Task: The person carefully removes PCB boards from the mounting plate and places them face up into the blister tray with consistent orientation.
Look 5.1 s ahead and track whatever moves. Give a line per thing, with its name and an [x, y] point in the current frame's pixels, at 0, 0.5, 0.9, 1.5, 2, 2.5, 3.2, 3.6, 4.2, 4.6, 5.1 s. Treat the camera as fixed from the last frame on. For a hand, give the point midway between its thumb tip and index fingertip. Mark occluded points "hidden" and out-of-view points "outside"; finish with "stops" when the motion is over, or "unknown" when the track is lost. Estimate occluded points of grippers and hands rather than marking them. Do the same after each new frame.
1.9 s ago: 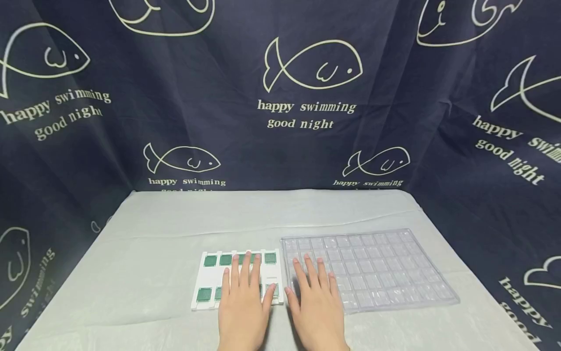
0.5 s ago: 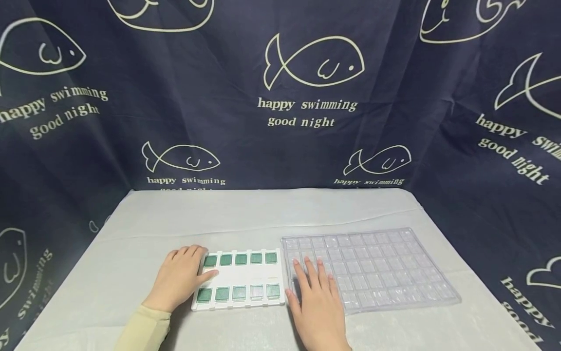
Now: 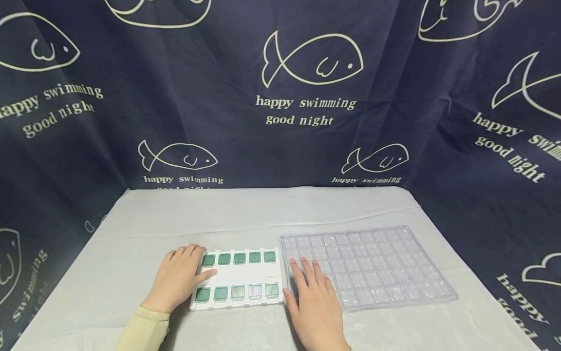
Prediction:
small green PCB board: [269, 256] [269, 256] [269, 256] [269, 256] [270, 256] [271, 256] [271, 256] [270, 256] [283, 244] [290, 242] [290, 242]
right hand: [293, 279] [291, 276] [277, 256] [271, 259] [274, 261] [274, 261] [274, 262] [274, 260] [287, 249] [295, 246] [294, 246]

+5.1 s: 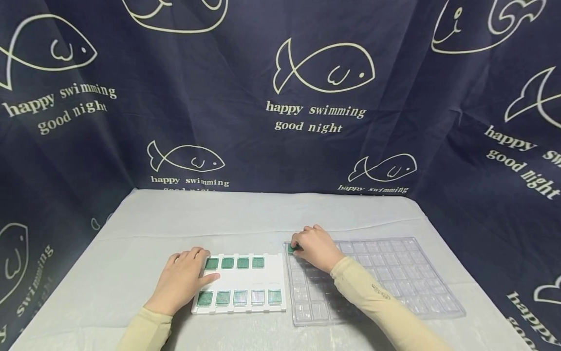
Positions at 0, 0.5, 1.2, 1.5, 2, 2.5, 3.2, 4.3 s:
right hand: [299, 253] [299, 252] [299, 250] [299, 251] [296, 251] [296, 251] [297, 251] [276, 255]

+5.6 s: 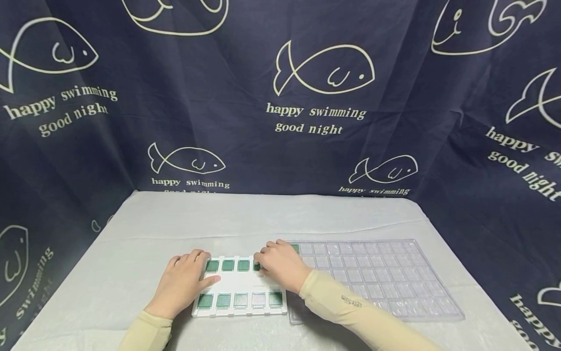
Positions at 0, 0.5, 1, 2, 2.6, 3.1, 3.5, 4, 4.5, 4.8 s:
small green PCB board: [259, 264] [259, 264] [259, 265] [267, 263] [284, 258] [294, 259] stops
right hand: [263, 270] [263, 271] [264, 270] [274, 269] [290, 263] [301, 263] stops

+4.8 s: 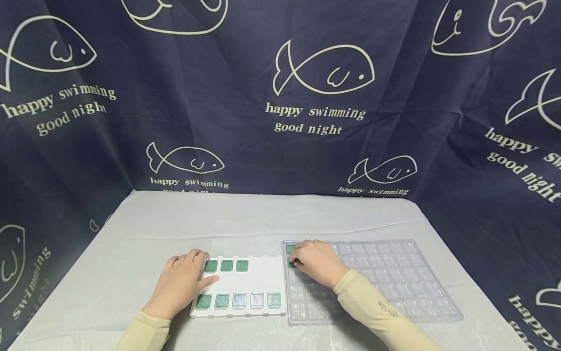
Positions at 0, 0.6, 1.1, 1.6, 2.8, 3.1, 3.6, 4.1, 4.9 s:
right hand: [298, 264] [298, 265] [297, 266] [295, 264] [254, 268] [249, 269] [246, 272] stops

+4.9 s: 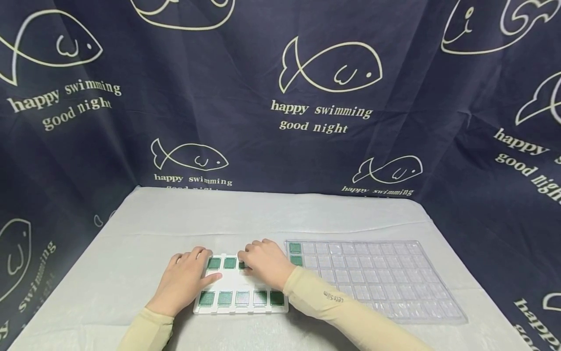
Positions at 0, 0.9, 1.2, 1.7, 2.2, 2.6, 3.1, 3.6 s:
small green PCB board: [244, 263] [250, 260] [251, 260] [263, 258] [281, 260] [293, 264] [301, 274] [300, 278]
right hand: [248, 268] [254, 263] [258, 263] [268, 263] [287, 266] [297, 270] [305, 278] [304, 282]

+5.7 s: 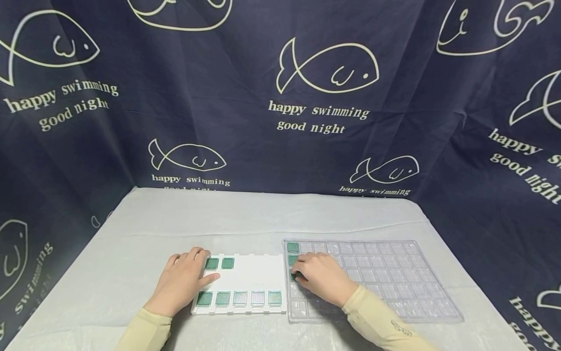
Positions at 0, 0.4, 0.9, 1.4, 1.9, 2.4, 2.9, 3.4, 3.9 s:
right hand: [300, 277] [300, 277] [287, 268] [252, 258] [233, 263] [230, 269] [230, 269] [233, 266] [236, 264]

